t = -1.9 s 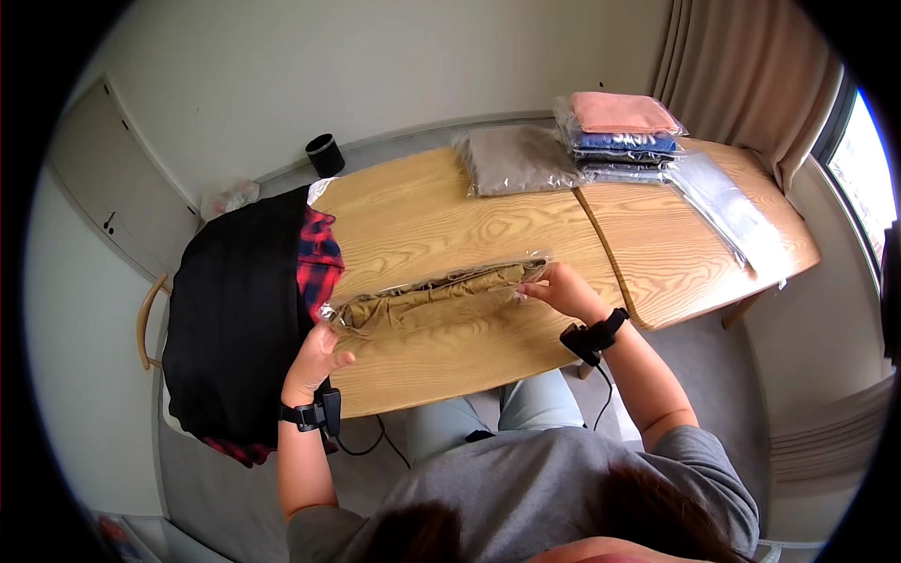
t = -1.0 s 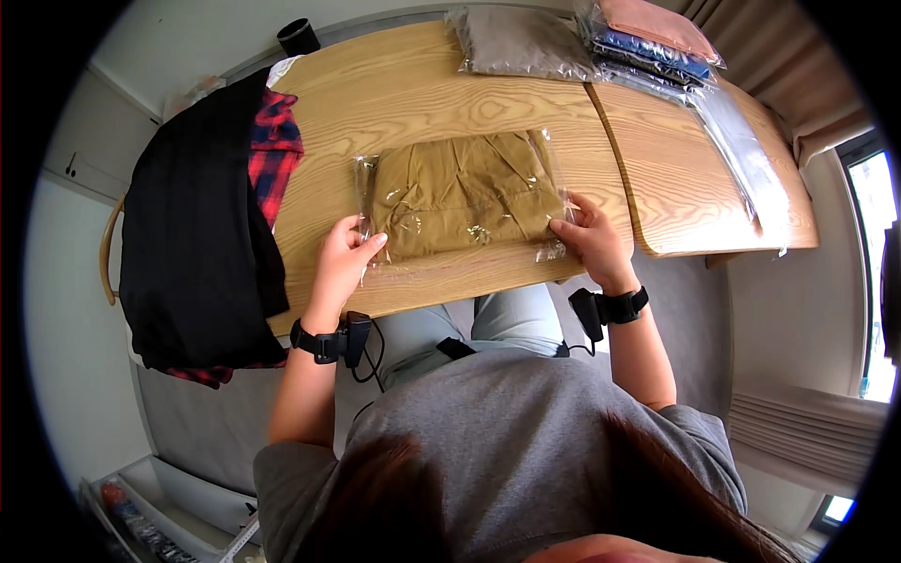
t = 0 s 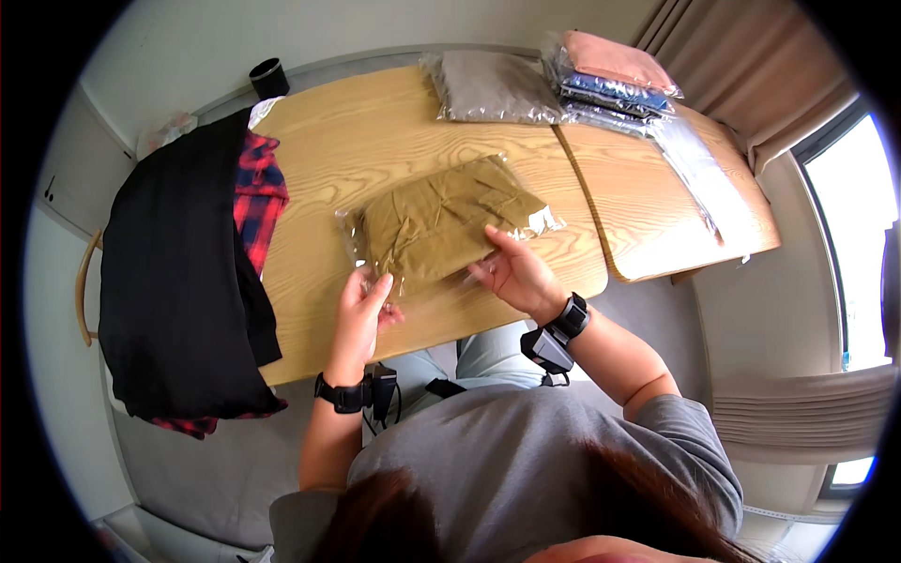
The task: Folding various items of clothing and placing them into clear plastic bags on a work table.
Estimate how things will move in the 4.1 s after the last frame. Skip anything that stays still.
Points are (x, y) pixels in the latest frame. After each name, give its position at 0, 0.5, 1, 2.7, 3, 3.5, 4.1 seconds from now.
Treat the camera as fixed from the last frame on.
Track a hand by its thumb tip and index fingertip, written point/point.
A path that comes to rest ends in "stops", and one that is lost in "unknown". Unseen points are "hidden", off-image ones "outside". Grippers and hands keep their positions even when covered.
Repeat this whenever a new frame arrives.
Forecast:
khaki garment in clear plastic bag: (448, 218) (577, 119) (629, 48) (625, 57) stops
black satin trousers: (177, 274) (177, 274) (177, 274) (155, 282) (161, 275) (481, 249) (457, 236)
left hand: (384, 276)/(381, 280) (385, 292)/(401, 298) (379, 305)/(389, 311) (181, 246)/(177, 245) (224, 179)/(230, 196) (445, 208)/(439, 180) (370, 212)/(344, 197)
right hand: (490, 231)/(478, 231) (624, 120)/(613, 117) (648, 59)/(642, 63) (580, 249)/(599, 268) (563, 247)/(584, 268) (544, 263)/(540, 240) (528, 279)/(528, 268)

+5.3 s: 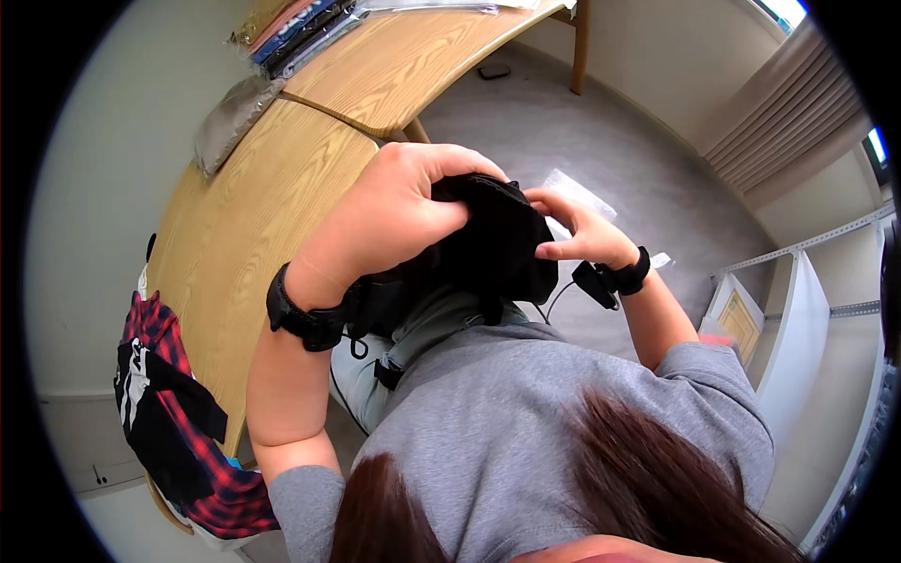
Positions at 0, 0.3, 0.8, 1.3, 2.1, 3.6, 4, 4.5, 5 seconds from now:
black satin trousers: (479, 253) (475, 230) (583, 118) (681, 123) (656, 143) (559, 149) (592, 146) (613, 145) (610, 177)
left hand: (466, 209)/(502, 187) (428, 149)/(450, 131) outside outside (594, 138)/(585, 106) outside/(549, 5) (497, 7)/outside (501, 54)/(507, 45) (469, 100)/(448, 87)
right hand: (538, 254)/(516, 201) (557, 240)/(544, 207) unknown

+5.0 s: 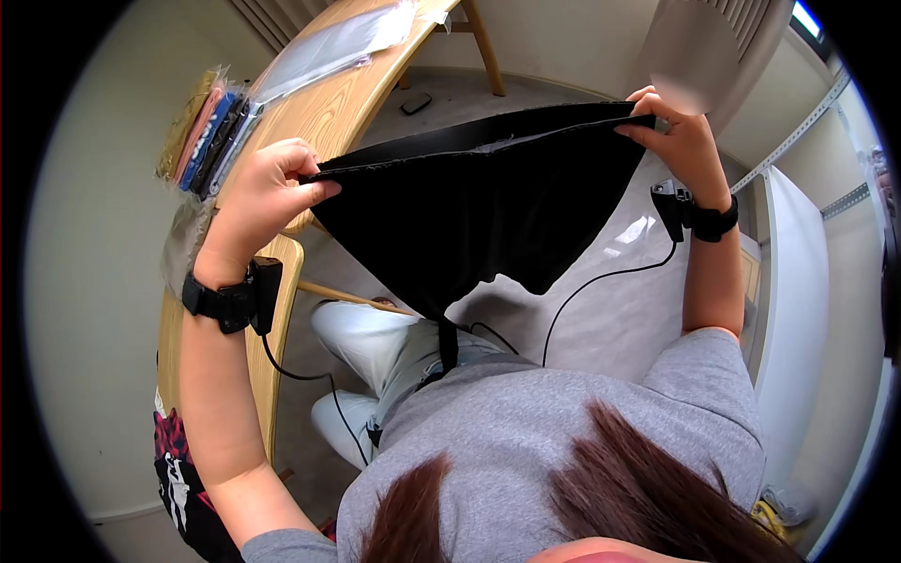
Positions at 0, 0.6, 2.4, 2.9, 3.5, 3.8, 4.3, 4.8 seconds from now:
black satin trousers: (479, 204) (481, 209) (453, 220) (497, 253) (475, 279) (479, 277) (444, 247) (478, 220)
left hand: (327, 191)/(304, 189) (320, 178)/(295, 181) (380, 151)/(370, 167) (299, 316)/(266, 314) (387, 241)/(359, 214) (403, 235)/(373, 212) (374, 185)/(351, 133) (433, 239)/(439, 225)
right hand: (624, 128)/(638, 117) (611, 123)/(629, 118) (472, 120)/(469, 104) (690, 173)/(694, 165) (418, 162)/(380, 150) (413, 193)/(370, 183) (424, 147)/(407, 128) (479, 132)/(463, 110)

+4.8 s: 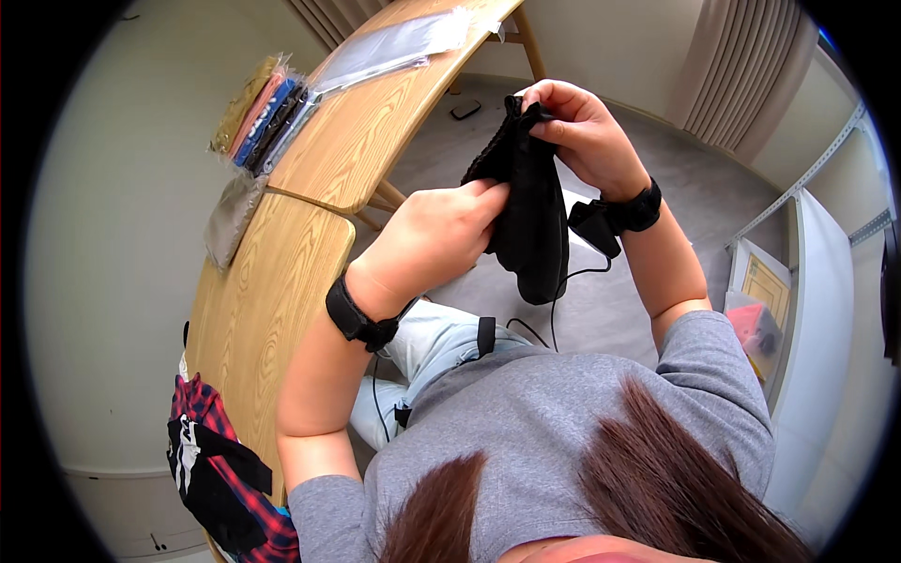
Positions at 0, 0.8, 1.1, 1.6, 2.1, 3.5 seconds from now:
black satin trousers: (532, 204) (524, 214) (513, 232) (482, 239) (470, 253) (400, 170)
left hand: (489, 219)/(495, 207) (464, 199)/(455, 184) (434, 212)/(438, 196) (412, 212)/(430, 190) (449, 204)/(436, 191) (249, 47)/(268, 27)
right hand: (537, 125)/(525, 105) (561, 133)/(557, 113) (531, 161)/(530, 144) (496, 179)/(506, 152) (477, 178)/(492, 148) (525, 269)/(525, 260)

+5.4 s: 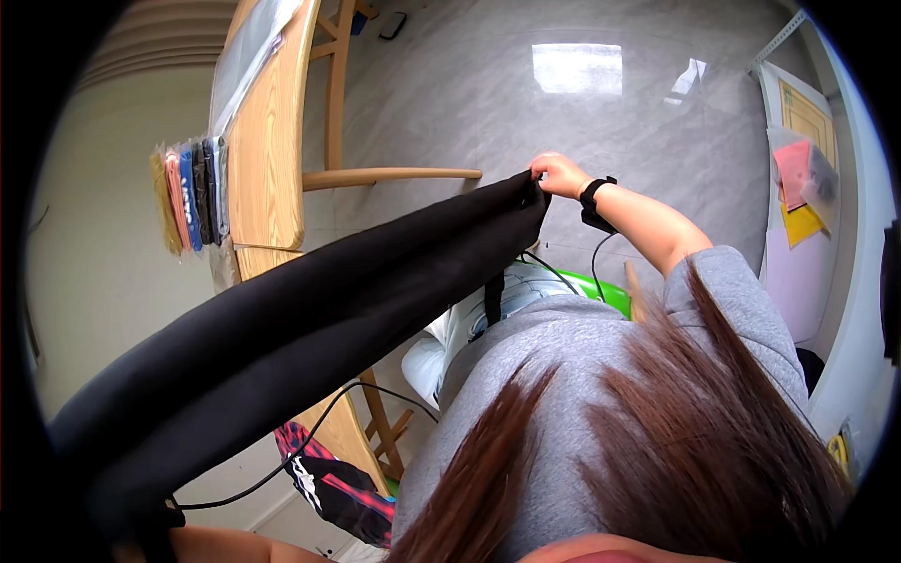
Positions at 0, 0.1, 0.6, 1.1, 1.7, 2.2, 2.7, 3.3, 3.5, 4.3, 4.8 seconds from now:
black satin trousers: (296, 327) (287, 313) (310, 305) (250, 355) (313, 315) (311, 307) (309, 301) (365, 260) (369, 261) (284, 352) (335, 306)
right hand: (539, 182)/(535, 179) (547, 175)/(542, 173) (533, 69)/(524, 66) (195, 22)/(197, 23) (251, 136)/(253, 129) (249, 131)/(255, 119) (250, 127)/(249, 123) (250, 91)/(258, 82) (279, 99)/(276, 85) (284, 109)/(273, 95) (275, 287)/(261, 293)

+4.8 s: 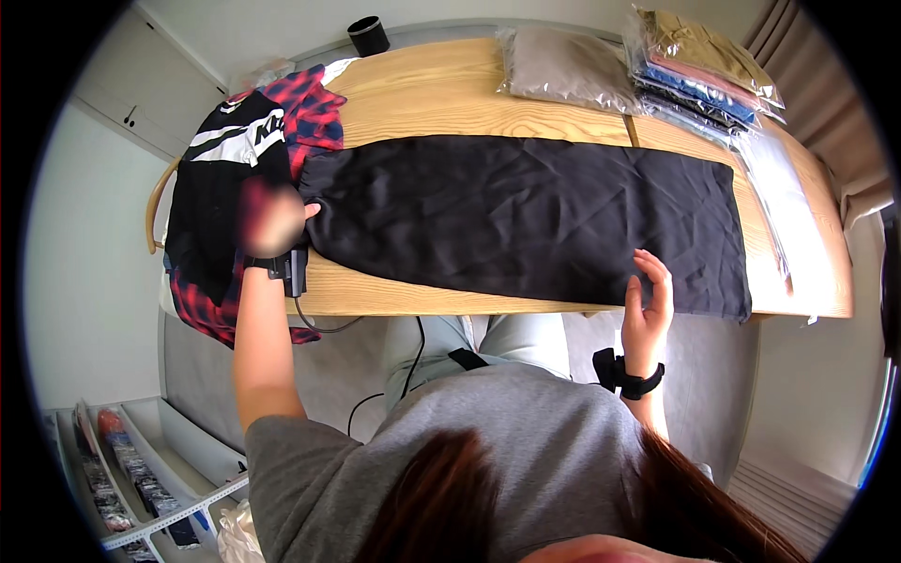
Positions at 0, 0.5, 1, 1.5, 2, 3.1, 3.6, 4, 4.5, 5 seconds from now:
black satin trousers: (524, 221) (536, 215) (564, 213) (578, 204) (634, 222) (510, 215) (488, 218) (477, 215) (482, 210) (546, 197)
left hand: (315, 207)/(298, 204) (342, 184)/(322, 175) (492, 275)/(487, 230) (560, 301)/(548, 264) (591, 300)/(574, 268) (435, 290)/(413, 268) (390, 331)/(391, 322) (354, 243)/(337, 231) (373, 207)/(384, 178) (607, 229)/(599, 190)
right hand: (636, 281)/(637, 262) (560, 259)/(552, 248) (493, 212)/(496, 211) (649, 175)/(630, 140) (727, 234)/(723, 219) (619, 209)/(633, 170) (612, 212)/(616, 176) (575, 261)/(578, 233) (578, 255)/(591, 223) (627, 239)/(620, 219)

